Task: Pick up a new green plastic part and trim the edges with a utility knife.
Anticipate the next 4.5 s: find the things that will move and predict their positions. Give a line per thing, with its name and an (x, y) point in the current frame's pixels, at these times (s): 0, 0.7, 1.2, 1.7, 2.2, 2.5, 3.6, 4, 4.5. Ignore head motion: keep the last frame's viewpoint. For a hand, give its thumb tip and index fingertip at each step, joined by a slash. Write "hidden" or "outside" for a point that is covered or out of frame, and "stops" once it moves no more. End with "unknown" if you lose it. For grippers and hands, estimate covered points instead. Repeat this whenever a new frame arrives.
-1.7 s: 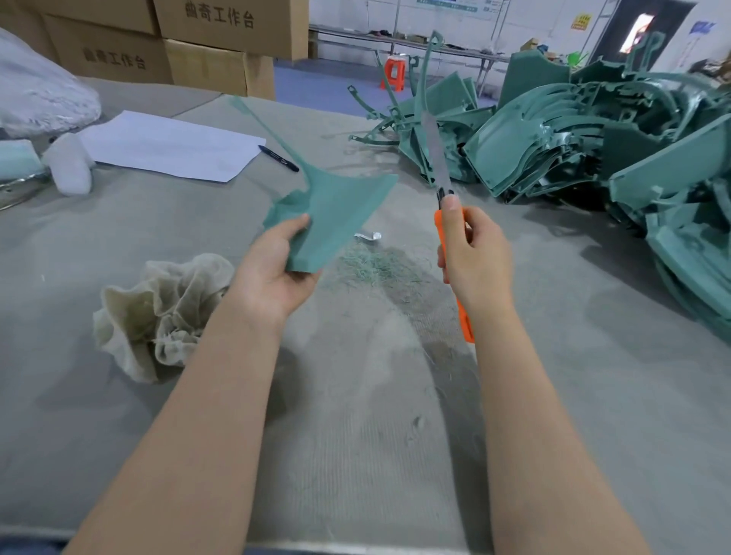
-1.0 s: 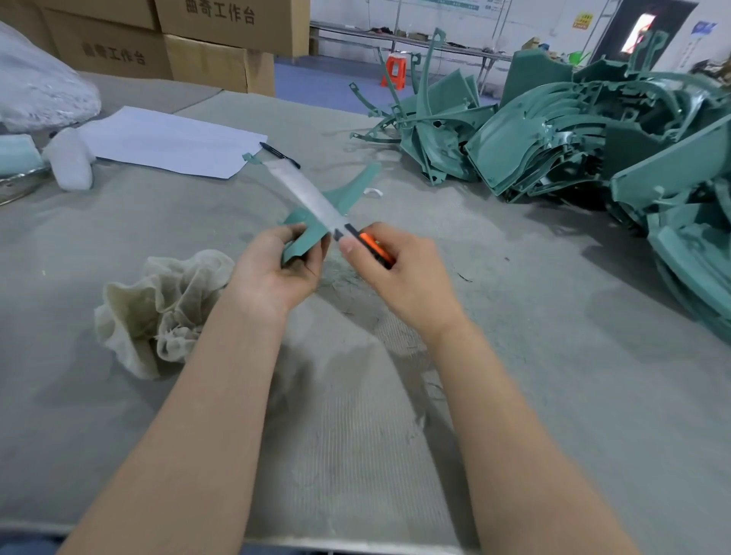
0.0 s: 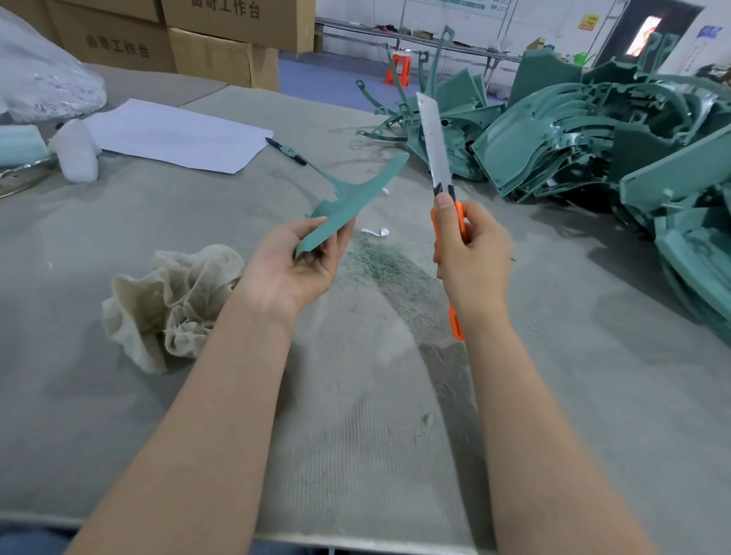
green plastic part: (346, 204) (341, 211) (318, 201) (337, 205) (328, 202) (309, 197) (417, 218) (386, 212) (375, 210)
orange utility knife: (448, 214) (427, 221) (363, 251) (430, 224) (406, 233) (348, 260) (467, 234) (451, 217) (416, 227)
left hand: (337, 221)/(343, 211) (336, 228)/(342, 212) (303, 221)/(319, 208) (328, 224)/(335, 210) (326, 225)/(331, 206) (297, 220)/(312, 204) (404, 245)/(409, 228) (359, 223)/(372, 211) (357, 221)/(367, 216)
right hand: (440, 192)/(441, 235) (413, 206)/(414, 240) (337, 247)/(356, 270) (411, 207)/(417, 241) (385, 216)/(388, 246) (317, 256)/(342, 278) (438, 213)/(461, 219) (429, 195)/(432, 199) (392, 210)/(392, 225)

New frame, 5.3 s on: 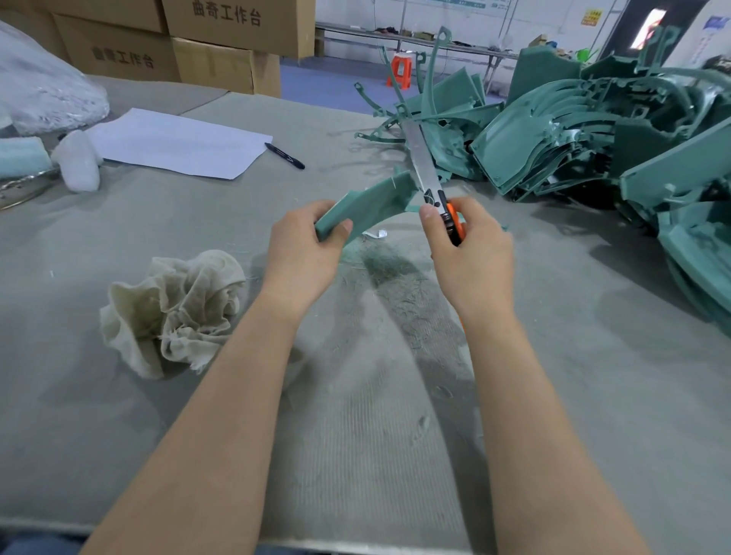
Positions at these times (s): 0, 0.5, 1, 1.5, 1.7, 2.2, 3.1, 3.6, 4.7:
orange utility knife: (449, 221) (430, 227) (407, 239) (389, 248) (417, 227) (408, 230) (388, 233) (377, 240) (415, 240)
left hand: (342, 219)/(354, 212) (340, 221)/(351, 217) (336, 219)/(344, 219) (342, 227)/(350, 231) (350, 223)/(352, 228) (347, 219)/(353, 222) (340, 226)/(350, 226) (333, 228)/(343, 230) (348, 210)/(344, 206)
right hand: (427, 201)/(431, 211) (406, 210)/(414, 208) (381, 221)/(377, 233) (358, 226)/(353, 235) (386, 210)/(387, 221) (380, 218)/(379, 222) (356, 221)/(360, 221) (344, 231)/(351, 224) (392, 217)/(394, 237)

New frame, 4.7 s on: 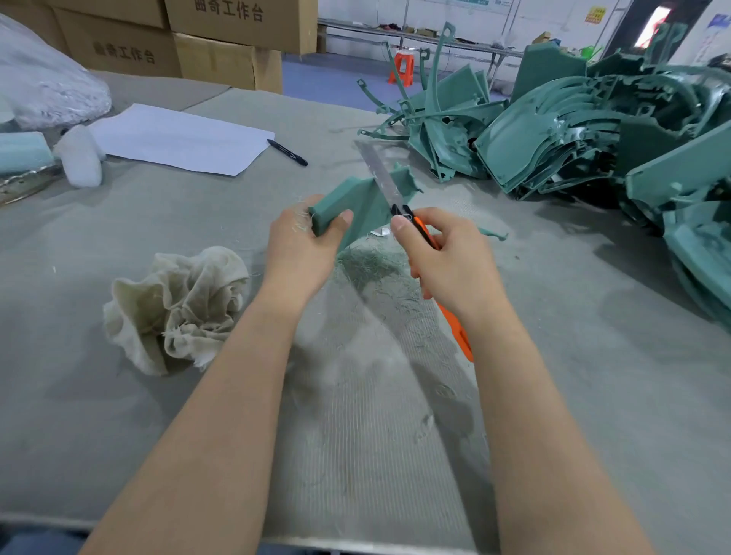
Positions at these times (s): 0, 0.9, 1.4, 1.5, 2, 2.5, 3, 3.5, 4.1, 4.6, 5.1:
green plastic part: (368, 203) (351, 177) (366, 189) (351, 180) (320, 171) (312, 178) (331, 180) (389, 205) (403, 216) (375, 204) (369, 210)
orange utility knife: (420, 238) (443, 233) (450, 226) (445, 217) (442, 241) (424, 235) (451, 242) (478, 232) (508, 243) (422, 224) (484, 240)
left hand: (352, 207)/(349, 203) (309, 188)/(310, 187) (371, 214)/(377, 194) (360, 206)/(359, 188) (337, 195)/(328, 177) (332, 199)/(322, 186) (335, 184)/(336, 174) (347, 187)/(374, 197) (378, 219)/(388, 211) (373, 206)/(338, 175) (337, 206)/(346, 208)
right hand: (397, 214)/(399, 235) (423, 195)/(427, 211) (429, 193)/(434, 204) (443, 192)/(437, 200) (430, 222)/(427, 223) (409, 223)/(402, 219) (430, 205)/(429, 219) (445, 225)/(447, 207) (512, 210)/(498, 211) (393, 189)/(392, 201) (473, 195)/(464, 217)

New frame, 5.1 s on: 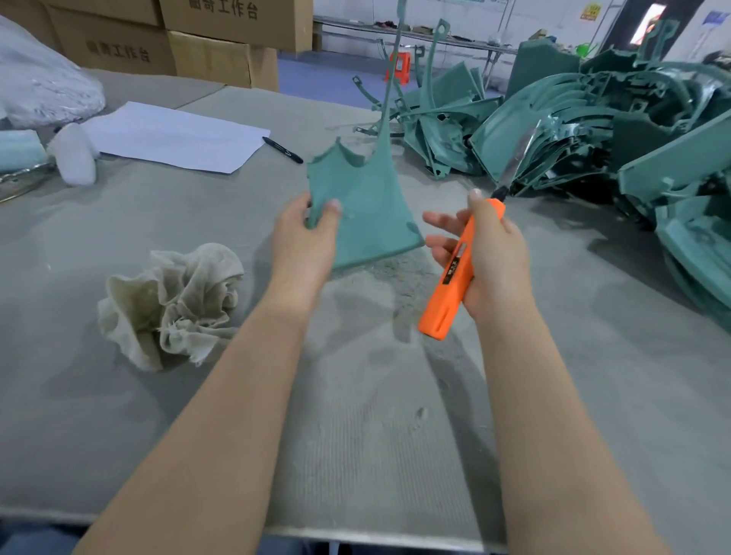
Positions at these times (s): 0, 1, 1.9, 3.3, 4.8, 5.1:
green plastic part: (363, 206) (339, 179) (385, 207) (420, 199) (373, 214) (376, 229)
orange utility knife: (477, 235) (465, 258) (473, 242) (483, 247) (513, 210) (523, 214)
left hand: (331, 202)/(341, 204) (313, 195)/(311, 197) (322, 212)/(334, 210) (318, 189)/(342, 217) (299, 223)/(309, 223) (299, 232)/(306, 231)
right hand: (466, 191)/(457, 212) (440, 220)/(451, 237) (439, 212)/(444, 209) (459, 214)/(473, 221) (519, 178)/(501, 212) (528, 176)/(508, 222)

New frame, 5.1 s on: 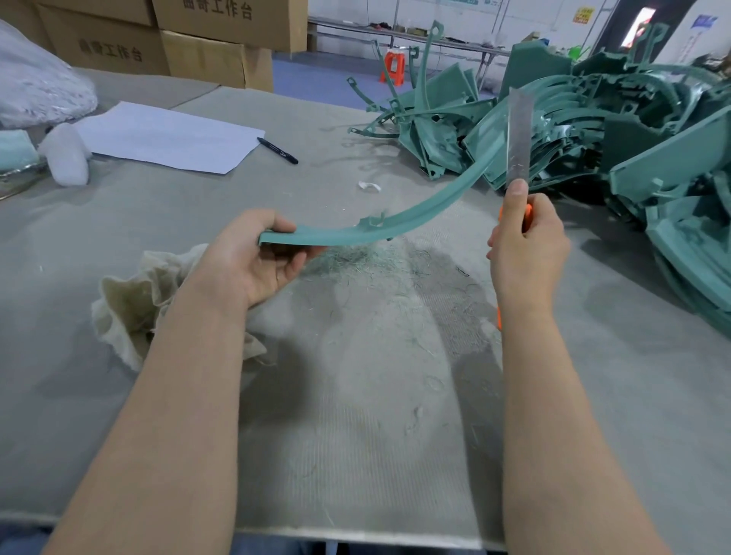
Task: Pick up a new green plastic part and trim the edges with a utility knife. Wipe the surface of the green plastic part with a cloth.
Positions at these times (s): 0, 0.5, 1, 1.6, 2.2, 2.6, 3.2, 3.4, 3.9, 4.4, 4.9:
green plastic part: (371, 229) (355, 230) (349, 215) (349, 198) (353, 187) (357, 172) (318, 170) (250, 129) (358, 97) (273, 100) (350, 144)
orange utility knife: (516, 214) (503, 214) (480, 219) (432, 241) (426, 229) (394, 237) (407, 225) (437, 253) (436, 292) stops
off-white cloth rag: (146, 304) (146, 304) (146, 304) (146, 304) (146, 304) (146, 304) (146, 304) (146, 304) (146, 304) (297, 213) (348, 173)
left hand: (294, 232)/(301, 231) (274, 228)/(277, 228) (267, 224)/(279, 221) (277, 220)/(292, 217) (286, 222)/(299, 210) (291, 224)/(298, 209) (288, 210)/(296, 202) (249, 171)/(246, 167) (332, 152)/(336, 133) (278, 146)/(268, 122) (308, 159)/(358, 166)
right hand: (521, 177)/(502, 222) (500, 179)/(492, 230) (472, 188)/(474, 237) (407, 214)/(426, 256) (405, 200)/(429, 249) (371, 215)/(397, 258) (391, 194)/(394, 233) (423, 239)/(442, 257) (328, 249)/(323, 239) (322, 216)/(335, 191) (334, 223)/(323, 182)

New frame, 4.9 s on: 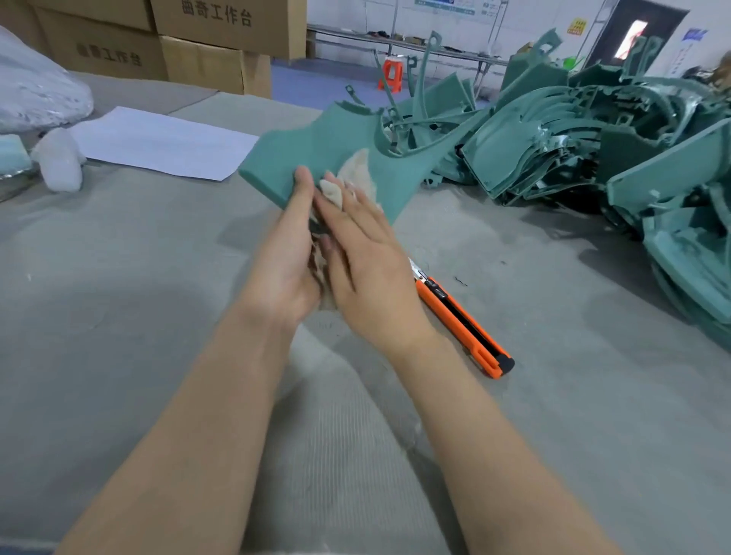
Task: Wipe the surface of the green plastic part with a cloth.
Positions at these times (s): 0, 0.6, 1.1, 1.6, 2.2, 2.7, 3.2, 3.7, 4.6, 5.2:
green plastic part: (348, 155) (346, 174) (394, 196) (402, 212) (407, 240) (342, 203) (374, 219) (390, 223) (381, 248) (404, 267)
off-white cloth rag: (348, 195) (390, 245) (455, 205) (474, 214) (471, 207) (337, 208) (364, 200) (396, 234) (398, 215) (425, 216)
left hand: (306, 169)/(357, 176) (308, 175)/(344, 171) (372, 209)/(384, 193) (380, 221)/(389, 201) (370, 237)/(385, 214) (298, 191)/(320, 196) (328, 203)/(354, 203) (354, 206)/(379, 215) (354, 222)/(361, 254) (390, 223)/(382, 253)
right hand: (332, 234)/(321, 193) (410, 231)/(403, 203) (451, 206)/(424, 221) (457, 208)/(442, 216) (480, 202)/(484, 205) (304, 255)/(303, 210) (346, 247)/(338, 223) (412, 231)/(410, 198) (382, 226)/(386, 195) (433, 214)/(422, 219)

